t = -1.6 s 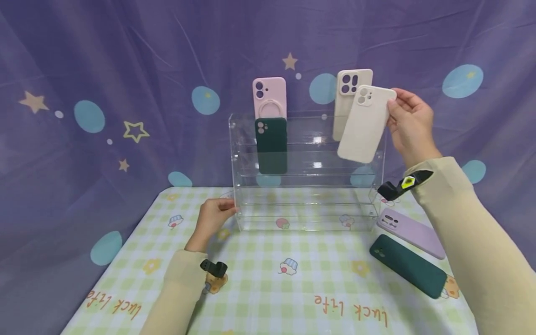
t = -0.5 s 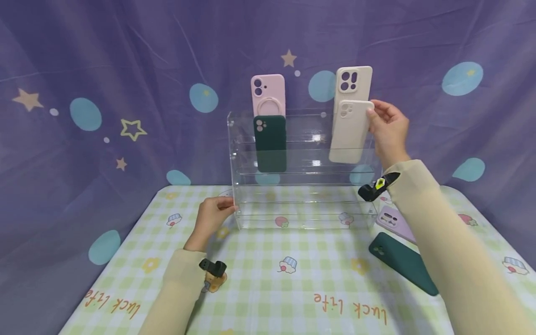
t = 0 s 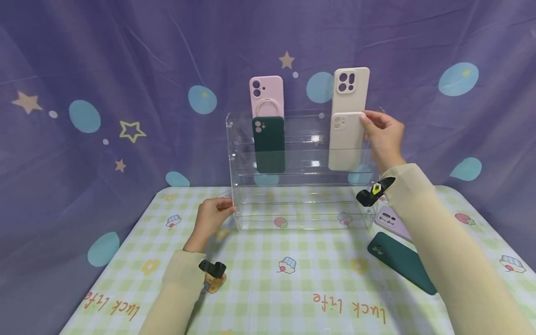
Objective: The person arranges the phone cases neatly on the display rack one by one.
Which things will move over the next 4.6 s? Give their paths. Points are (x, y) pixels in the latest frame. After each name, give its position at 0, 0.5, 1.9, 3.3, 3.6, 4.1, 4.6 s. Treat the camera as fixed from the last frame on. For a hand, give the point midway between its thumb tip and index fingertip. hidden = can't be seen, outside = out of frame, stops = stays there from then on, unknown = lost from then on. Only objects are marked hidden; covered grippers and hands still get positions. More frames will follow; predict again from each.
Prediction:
right hand: (355, 113) (355, 118) (377, 191) (372, 242) (372, 243) (372, 234) (381, 228)

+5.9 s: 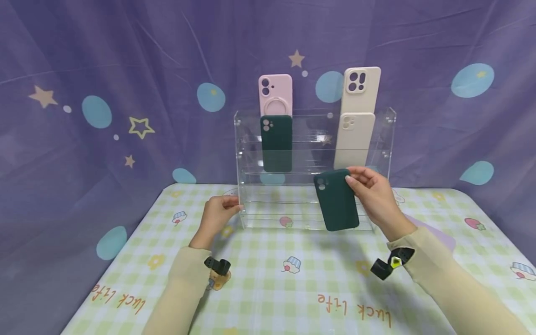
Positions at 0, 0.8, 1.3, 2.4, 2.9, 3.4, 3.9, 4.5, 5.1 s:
dark green phone case: (337, 200) (299, 156) (285, 150) (271, 172) (273, 174) stops
right hand: (340, 175) (308, 133) (292, 128) (273, 151) (275, 154) (280, 155) (282, 156) (289, 159) (339, 195)

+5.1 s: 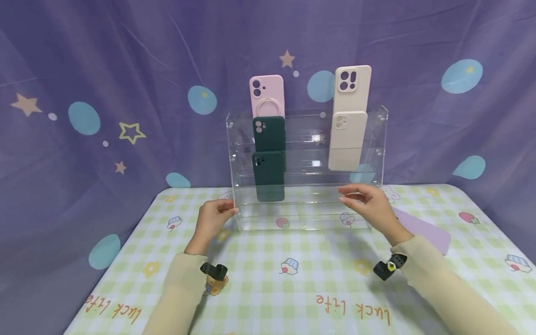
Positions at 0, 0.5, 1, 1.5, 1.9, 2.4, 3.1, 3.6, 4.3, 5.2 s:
lilac phone case: (418, 231) (418, 231) (418, 231) (411, 230) (412, 229) (412, 228) (414, 233) (422, 232) (412, 211) (363, 154)
right hand: (334, 195) (382, 221) (383, 216) (379, 215) (380, 216) (378, 214) (386, 206) (393, 206) (395, 178) (373, 118)

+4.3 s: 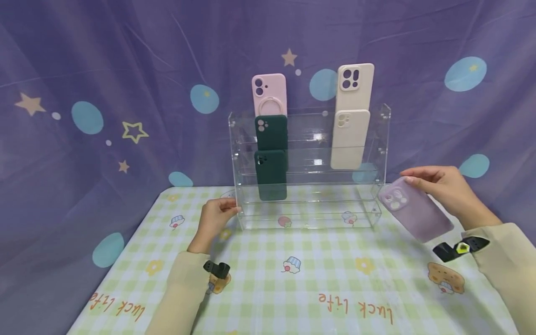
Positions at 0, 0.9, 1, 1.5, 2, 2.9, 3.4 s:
lilac phone case: (415, 209) (366, 152) (363, 149) (350, 151) (348, 162) (348, 171) (349, 171)
right hand: (397, 177) (376, 117) (374, 113) (361, 118) (358, 132) (361, 144) (362, 144)

